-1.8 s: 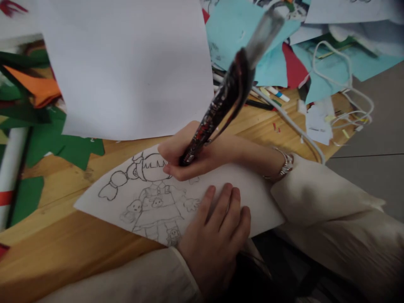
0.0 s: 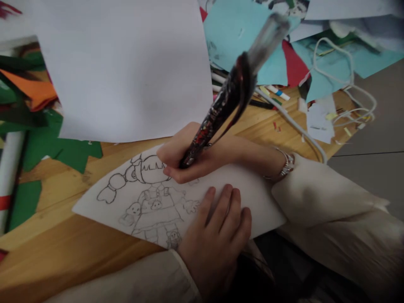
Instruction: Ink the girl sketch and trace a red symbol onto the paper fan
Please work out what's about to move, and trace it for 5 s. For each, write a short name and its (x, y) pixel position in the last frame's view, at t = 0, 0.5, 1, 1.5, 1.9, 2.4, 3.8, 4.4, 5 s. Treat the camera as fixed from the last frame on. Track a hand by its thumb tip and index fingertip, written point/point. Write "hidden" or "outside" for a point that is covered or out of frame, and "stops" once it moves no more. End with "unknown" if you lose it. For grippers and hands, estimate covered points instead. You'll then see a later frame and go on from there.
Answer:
black patterned pen: (227, 99) (211, 117) (210, 119) (207, 115) (207, 101) (201, 96) (223, 121) (221, 118) (218, 118)
left hand: (245, 244)/(248, 211) (245, 243)/(247, 211) (245, 247)/(248, 212) (245, 246)/(248, 211) (243, 247)/(247, 211) (244, 238)/(247, 210) (242, 234)/(247, 211) (243, 236)/(247, 210) (243, 248)/(248, 213)
right hand: (164, 168)/(185, 164) (169, 168)/(189, 164) (169, 167)/(189, 162) (171, 166)/(190, 161) (170, 161)/(190, 160) (162, 169)/(185, 154) (171, 159)/(194, 154) (170, 161)/(193, 156) (170, 162)/(193, 158)

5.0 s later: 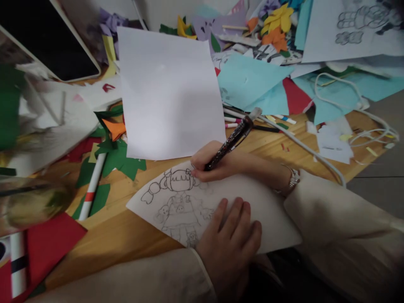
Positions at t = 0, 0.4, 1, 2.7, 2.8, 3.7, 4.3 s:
black patterned pen: (230, 143) (230, 142) (229, 142) hidden (270, 139) (270, 139) hidden
white sheet with girl drawing on one side: (171, 96) (171, 96) (171, 96) (171, 96) (171, 96) (171, 96) (163, 89)
left hand: (256, 262)/(259, 226) (256, 260)/(260, 226) (257, 262)/(260, 226) (229, 266)/(228, 235) unknown

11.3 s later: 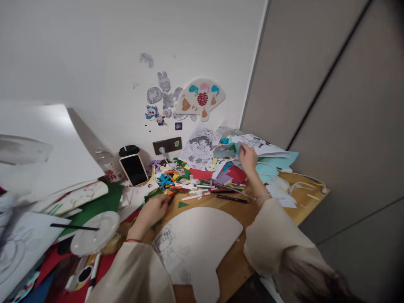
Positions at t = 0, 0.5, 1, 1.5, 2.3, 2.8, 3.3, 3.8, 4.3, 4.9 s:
light blue paper piece: (230, 150) (242, 163) stops
folded orange paper piece: (165, 197) (172, 203) stops
right hand: (241, 152)/(238, 144) (208, 176)/(204, 172) (221, 168)/(213, 163) (229, 157)/(225, 149) (216, 172)/(209, 170) (220, 175)/(214, 169) unknown

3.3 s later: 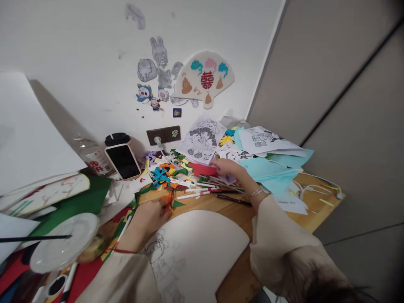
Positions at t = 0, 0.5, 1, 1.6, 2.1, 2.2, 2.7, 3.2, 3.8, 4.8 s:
red paper scrap: (203, 169) (203, 169) (203, 169) (203, 169) (203, 169) (203, 169) (203, 169) (206, 169) (202, 170) (202, 180)
small white sheet with panda drawing: (232, 153) (232, 153) (232, 153) (231, 149) (232, 144) (233, 144) (232, 145) (232, 149) stops

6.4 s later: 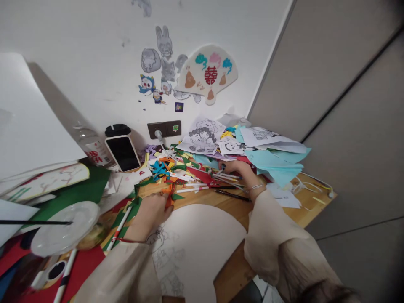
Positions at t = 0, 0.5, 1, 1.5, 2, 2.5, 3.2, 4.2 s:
folded orange paper piece: (167, 193) (167, 192) (168, 193) (168, 192) (168, 193) (167, 193) (173, 189) (199, 154)
left hand: (171, 204)/(165, 200) (171, 205)/(165, 199) (171, 205)/(165, 199) (171, 204)/(165, 200) (171, 205)/(165, 199) (170, 206)/(164, 201) (175, 204)/(170, 199) (188, 241)/(190, 222)
right hand: (220, 169)/(221, 167) (216, 162)/(215, 160) (215, 164)/(215, 160) (220, 154)/(216, 152) (216, 150)/(214, 147) (212, 153)/(215, 153) (190, 173)/(189, 171) (202, 161)/(197, 158)

